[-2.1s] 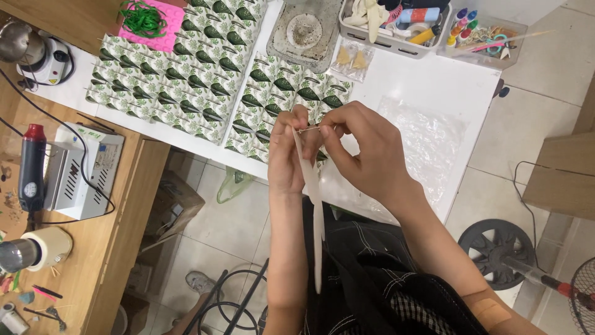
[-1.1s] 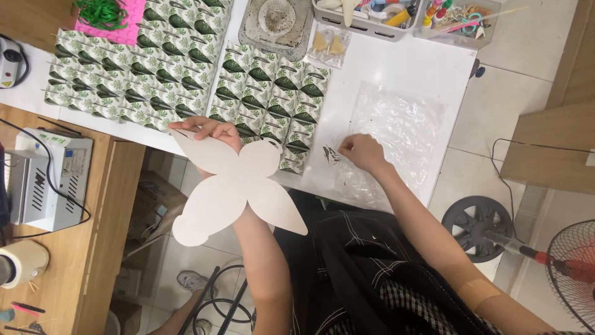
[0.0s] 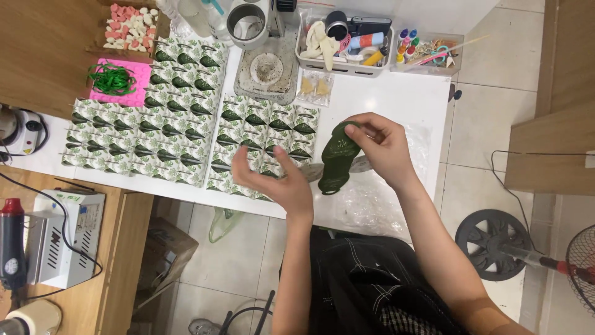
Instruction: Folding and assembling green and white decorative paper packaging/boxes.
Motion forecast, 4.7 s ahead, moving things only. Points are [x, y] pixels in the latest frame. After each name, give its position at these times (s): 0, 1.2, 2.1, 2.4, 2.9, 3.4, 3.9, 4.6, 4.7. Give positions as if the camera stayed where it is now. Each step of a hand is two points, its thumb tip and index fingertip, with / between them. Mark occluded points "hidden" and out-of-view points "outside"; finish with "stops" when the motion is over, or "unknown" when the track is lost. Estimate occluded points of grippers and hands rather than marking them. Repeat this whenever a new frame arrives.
green and white die-cut paper box template: [337, 160] [330, 197] [249, 182] [253, 168] [270, 170] [288, 181] [310, 203] [304, 225] [307, 226]
left hand: [265, 150]/[233, 155] [330, 156]/[330, 149] [176, 181]/[171, 181] [184, 182]/[169, 179] [205, 184]/[195, 174] [222, 191]/[216, 182] [286, 171]/[280, 161] [276, 191]/[274, 182] [277, 193]/[275, 184]
right hand: [351, 129]/[345, 124] [352, 151]/[338, 147] [347, 168]/[346, 166] [333, 185]/[330, 183] [322, 115]/[313, 103] [293, 124]/[292, 108] [299, 162]/[294, 144] [284, 185]/[284, 168] [283, 188]/[282, 170]

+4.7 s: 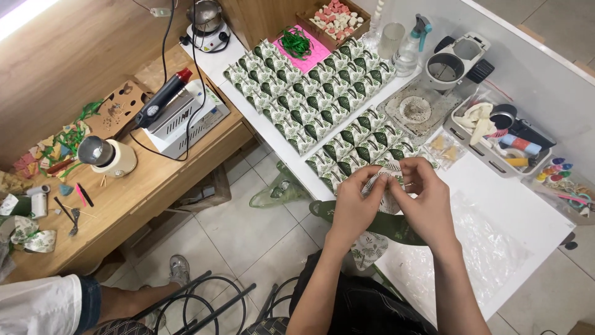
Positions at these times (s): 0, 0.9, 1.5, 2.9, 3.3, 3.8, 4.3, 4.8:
green and white die-cut paper box template: [381, 221] [364, 224] [364, 230] [362, 242] [343, 141] [374, 124] [470, 129] [553, 158]
left hand: [382, 178]/[383, 172] [379, 185]/[375, 173] [380, 181]/[377, 172] [381, 203]/[381, 196] [297, 129]/[293, 126] [321, 117]/[316, 111] [428, 115]/[417, 89] [550, 186]/[545, 149]
right hand: [390, 179]/[398, 166] [387, 181]/[385, 174] [401, 174]/[395, 165] [514, 176]/[501, 185] [395, 216]/[399, 226] [466, 164]/[444, 153] [545, 138]/[522, 118] [518, 166]/[518, 172]

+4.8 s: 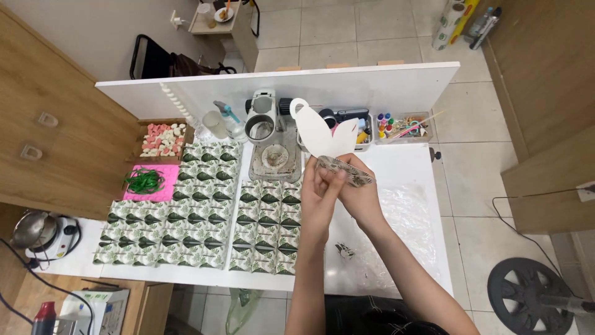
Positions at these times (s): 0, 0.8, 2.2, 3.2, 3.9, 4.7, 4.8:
green and white die-cut paper box template: [332, 152] [384, 168] [381, 199] [367, 204] [342, 171] [359, 168] [356, 170]
left hand: [341, 173]/[325, 149] [359, 165]/[361, 153] [367, 197]/[365, 190] [341, 186]/[346, 184] [317, 167]/[326, 158] [333, 170]/[341, 154] [323, 169]/[339, 153]
right hand: [325, 171]/[330, 171] [419, 163]/[402, 157] [433, 157]/[420, 138] [419, 149]/[421, 131] [358, 199]/[356, 175] [374, 174]/[382, 161] [374, 184]/[379, 171]

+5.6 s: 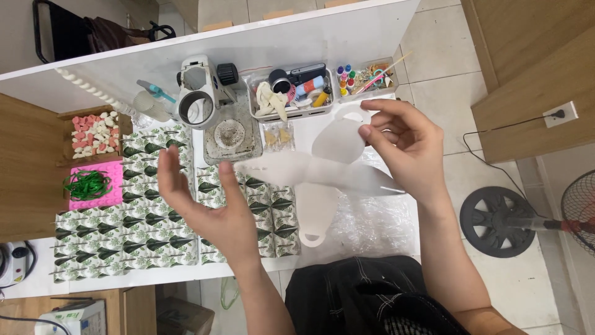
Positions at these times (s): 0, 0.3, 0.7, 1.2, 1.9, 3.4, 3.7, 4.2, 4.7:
green and white die-cut paper box template: [325, 172] [318, 193] [318, 197] [327, 195] [322, 195] [337, 203] [330, 204] [321, 207] [326, 171]
left hand: [233, 162]/[173, 152] [325, 142]/[316, 131] [332, 163]/[324, 158] [337, 172]/[330, 173] [321, 153]/[308, 174] [344, 168]/[335, 173] [339, 162]/[337, 160] [326, 149]/[326, 157] [275, 154]/[273, 153]
right hand: [364, 131]/[367, 105] [342, 150]/[342, 118] [344, 149]/[332, 123] [364, 154]/[320, 146] [378, 146]/[326, 112] [369, 153]/[335, 142] [365, 125]/[322, 148] [360, 135]/[321, 138] [359, 184]/[371, 151]

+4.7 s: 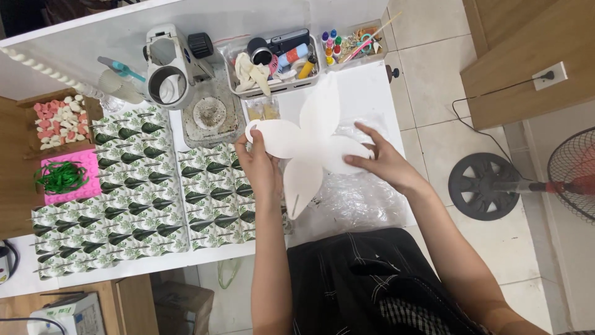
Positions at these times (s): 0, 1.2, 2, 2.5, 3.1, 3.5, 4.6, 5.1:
green and white die-cut paper box template: [313, 147] [340, 115] [335, 107] [346, 74] [352, 78] [346, 80] [332, 81] [320, 146]
left hand: [257, 131]/[255, 130] [318, 121]/[319, 116] [308, 114]/[322, 119] [306, 81]/[319, 82] [303, 85]/[315, 78] [300, 89]/[315, 94] [275, 89]/[297, 110] [331, 129]/[300, 139]
right hand: [348, 159]/[361, 123] [363, 112]/[353, 116] [361, 104]/[351, 99] [382, 69]/[364, 66] [392, 75]/[374, 69] [391, 78]/[373, 87] [407, 79]/[392, 108] [344, 136]/[356, 111]

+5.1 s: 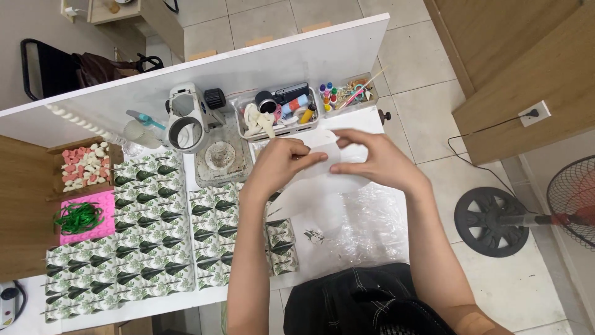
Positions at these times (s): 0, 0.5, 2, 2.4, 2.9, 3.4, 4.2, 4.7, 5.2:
green and white die-cut paper box template: [314, 172] [343, 144] [322, 131] [324, 129] [320, 133] [316, 116] [325, 142] [326, 144] [322, 146]
left hand: [323, 157]/[296, 167] [213, 225]/[215, 207] [278, 140]/[303, 166] [279, 141]/[301, 165] [279, 144]/[295, 166] [312, 148]/[313, 138] [303, 151]/[318, 153] [305, 156]/[317, 160] [296, 154]/[309, 163]
right hand: [334, 162]/[343, 140] [370, 119]/[370, 114] [354, 120]/[347, 139] [361, 117]/[355, 141] [363, 121]/[363, 147] [344, 142]/[335, 168] [348, 145]/[339, 161] [349, 140]/[338, 137] [339, 143]/[331, 151]

